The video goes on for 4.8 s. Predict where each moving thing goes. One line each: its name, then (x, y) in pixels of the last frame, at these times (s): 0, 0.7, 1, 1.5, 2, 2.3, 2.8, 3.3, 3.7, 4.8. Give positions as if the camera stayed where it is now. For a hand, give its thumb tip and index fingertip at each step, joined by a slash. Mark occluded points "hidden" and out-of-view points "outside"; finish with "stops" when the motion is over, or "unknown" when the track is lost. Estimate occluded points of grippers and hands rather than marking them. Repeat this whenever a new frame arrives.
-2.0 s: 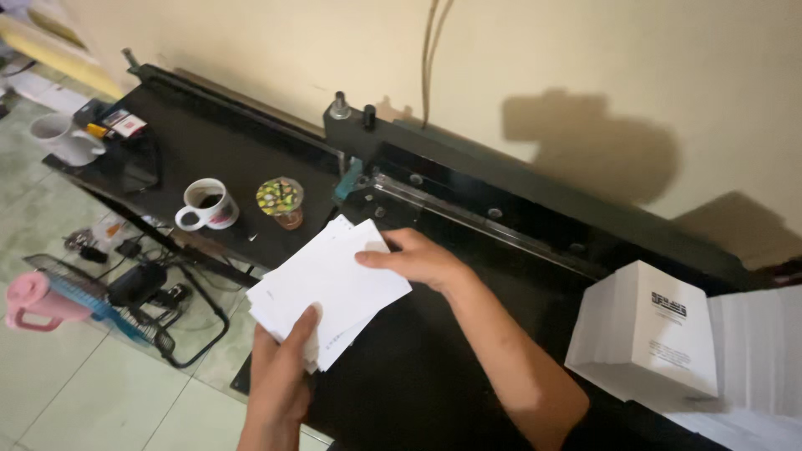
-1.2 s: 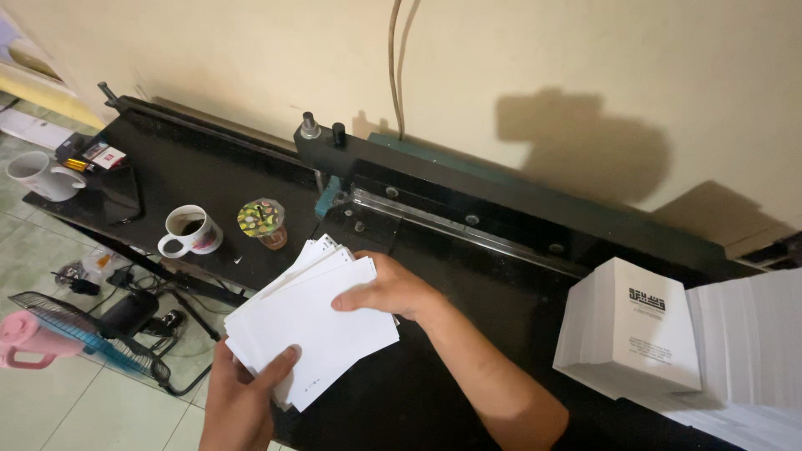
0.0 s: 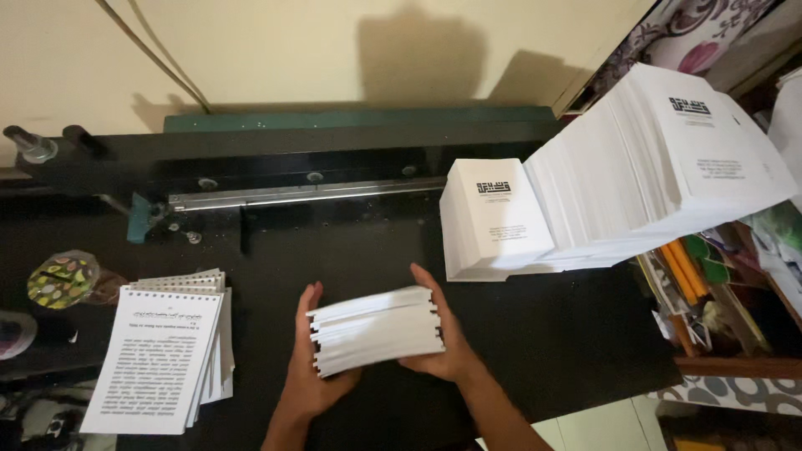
thick stack of punched text pages: (373, 331) (371, 317) (375, 313) (377, 318) (362, 314) (353, 319) (384, 296) (380, 315) (360, 317) (364, 291)
left hand: (363, 369)/(310, 294) (366, 358)/(309, 297) (365, 358)/(310, 288) (364, 361)/(315, 292) (372, 365)/(333, 296) (358, 362)/(327, 297) (377, 333)/(337, 267) (386, 348)/(339, 285) (381, 346)/(334, 280) (352, 329)/(305, 267)
right hand: (398, 364)/(420, 277) (394, 354)/(418, 275) (395, 344)/(425, 265) (404, 348)/(426, 274) (344, 382)/(352, 266) (379, 352)/(346, 292) (389, 338)/(408, 260) (393, 364)/(422, 266) (366, 377)/(342, 270) (390, 324)/(411, 261)

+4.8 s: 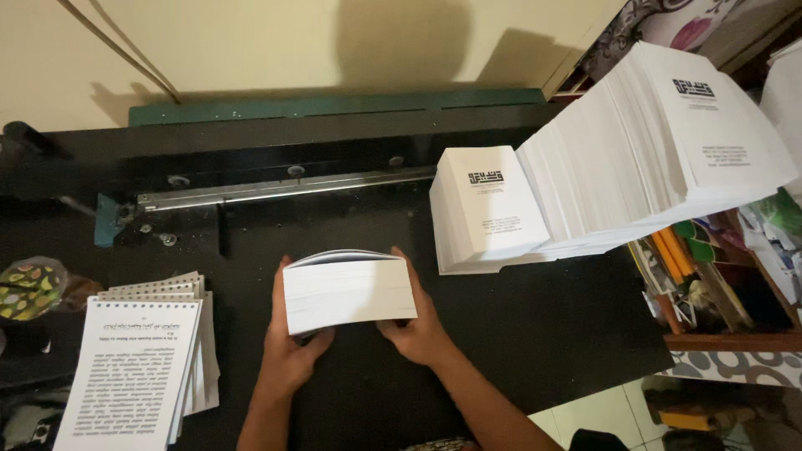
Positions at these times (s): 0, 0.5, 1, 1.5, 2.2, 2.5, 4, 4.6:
thick stack of punched text pages: (348, 292) (366, 317) (485, 374) (535, 402) (636, 347) (638, 320) (605, 302) (605, 302)
thick stack of punched pages with logo cover: (138, 370) (138, 370) (138, 370) (138, 370) (138, 370) (138, 370) (138, 370) (9, 430)
left hand: (336, 333)/(285, 269) (335, 362)/(303, 300) (429, 421)/(472, 335) (522, 442)/(558, 434) (571, 324)/(566, 327) (621, 327)/(573, 317) outside/(312, 445) (117, 439)/(132, 417)
right hand: (376, 326)/(397, 258) (400, 350)/(408, 282) (560, 439)/(495, 326) (517, 369)/(486, 373) (641, 397)/(612, 366) (649, 353)/(627, 338) (401, 365)/(385, 349) (71, 368)/(141, 305)

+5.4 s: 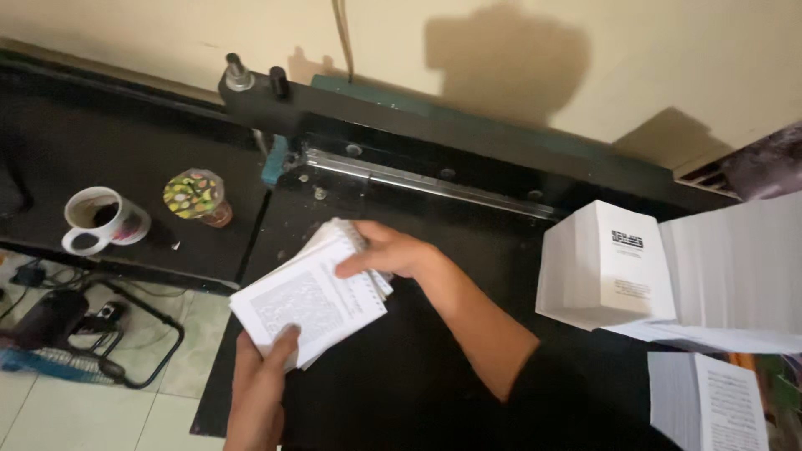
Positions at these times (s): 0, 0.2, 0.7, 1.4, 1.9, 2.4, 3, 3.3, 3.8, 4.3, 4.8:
thick stack of punched pages with logo cover: (309, 298) (392, 262) (486, 262) (492, 260) (514, 264) (477, 268) (538, 264) (542, 270) (541, 268) (535, 279) (551, 295)
left hand: (296, 331)/(275, 318) (368, 295)/(346, 266) (422, 301)/(396, 226) (412, 310)/(381, 236) (423, 315)/(394, 244) (414, 321)/(393, 257) (448, 304)/(433, 237) (462, 311)/(427, 232) (449, 313)/(432, 244) (434, 309)/(431, 237) (430, 323)/(434, 258)
right hand: (345, 278)/(344, 240) (413, 281)/(411, 222) (450, 302)/(489, 236) (454, 309)/(490, 246) (462, 326)/(499, 260) (414, 335)/(426, 233) (479, 317)/(491, 247) (459, 313)/(505, 250) (472, 319)/(518, 252) (470, 310)/(477, 246) (482, 340)/(511, 287)

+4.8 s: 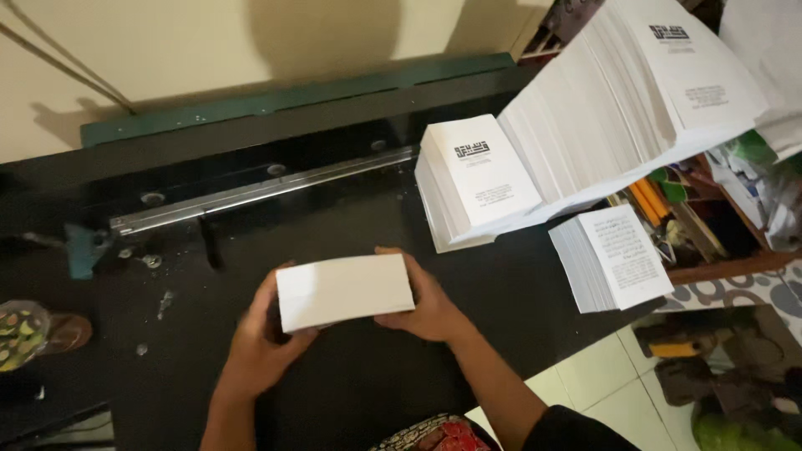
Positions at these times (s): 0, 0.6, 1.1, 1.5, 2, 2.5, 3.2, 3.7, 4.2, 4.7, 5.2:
thick stack of punched pages with logo cover: (345, 291) (364, 301) (524, 340) (629, 364) (703, 314) (696, 257) (664, 248) (679, 242) (671, 240) (676, 245) (659, 247)
left hand: (319, 337)/(290, 271) (332, 347)/(304, 287) (480, 365)/(534, 322) (641, 354)/(702, 377) (647, 294)/(707, 301) (589, 293)/(575, 246) (610, 284)/(586, 235) (677, 249)/(598, 226) (649, 248)/(587, 231) (683, 252)/(600, 236) (634, 232)/(590, 222)
right hand: (376, 324)/(380, 256) (395, 336)/(404, 269) (546, 384)/(521, 319) (605, 361)/(576, 356) (706, 383)/(655, 338) (722, 303)/(689, 294) (693, 287)/(665, 284) (694, 274)/(664, 277) (719, 276)/(678, 289) (752, 287)/(713, 270) (646, 302)/(652, 280)

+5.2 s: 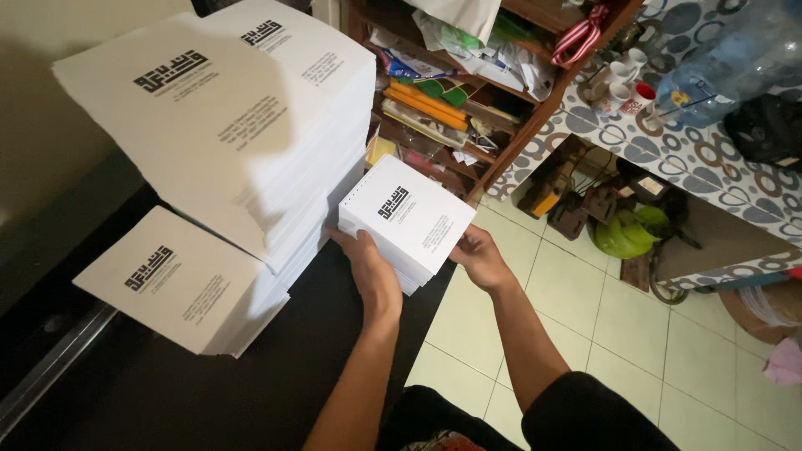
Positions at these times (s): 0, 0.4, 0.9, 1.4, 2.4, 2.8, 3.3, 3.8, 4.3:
thin bundle of pages with logo cover: (167, 278) (167, 278) (167, 278) (167, 278) (137, 291) (136, 321) outside outside outside
left hand: (364, 229)/(340, 230) (364, 229)/(334, 228) (363, 236)/(335, 231) (289, 384)/(295, 372) (145, 314)/(115, 301) (135, 336)/(96, 320) outside outside outside
right hand: (440, 256)/(435, 230) (437, 256)/(434, 234) (441, 260)/(438, 239) (481, 321)/(466, 309) (171, 282)/(206, 282) (156, 288)/(187, 257) outside/(117, 445) outside outside

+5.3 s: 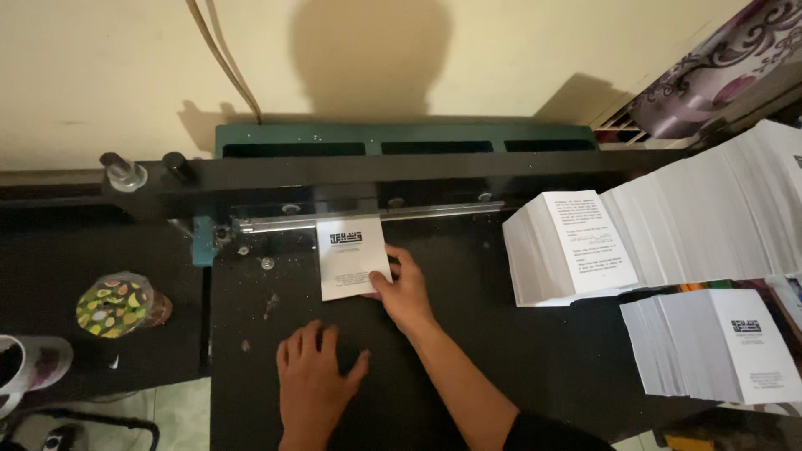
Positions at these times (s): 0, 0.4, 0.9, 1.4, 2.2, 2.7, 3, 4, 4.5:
thin bundle of pages with logo cover: (352, 256) (353, 256) (359, 257) (400, 302) (370, 412) (355, 413) (442, 373) stops
thin bundle of text pages: (589, 241) (589, 241) (589, 241) (589, 241) (589, 241) (589, 241) (589, 241) (494, 264) (465, 315)
left hand: (366, 362)/(335, 341) (372, 362)/(339, 338) (371, 362)/(338, 339) (325, 351)/(326, 336) (362, 409)/(319, 386) (356, 379)/(303, 370) (525, 285)/(509, 261) (472, 283)/(467, 261) (466, 334)/(464, 319)
right hand: (374, 282)/(381, 257) (374, 282)/(383, 256) (377, 282)/(384, 256) (413, 324)/(420, 290) (454, 357)/(450, 337) (574, 349)/(568, 334) (623, 320)/(648, 273) (578, 338)/(598, 304) (479, 335)/(475, 320)

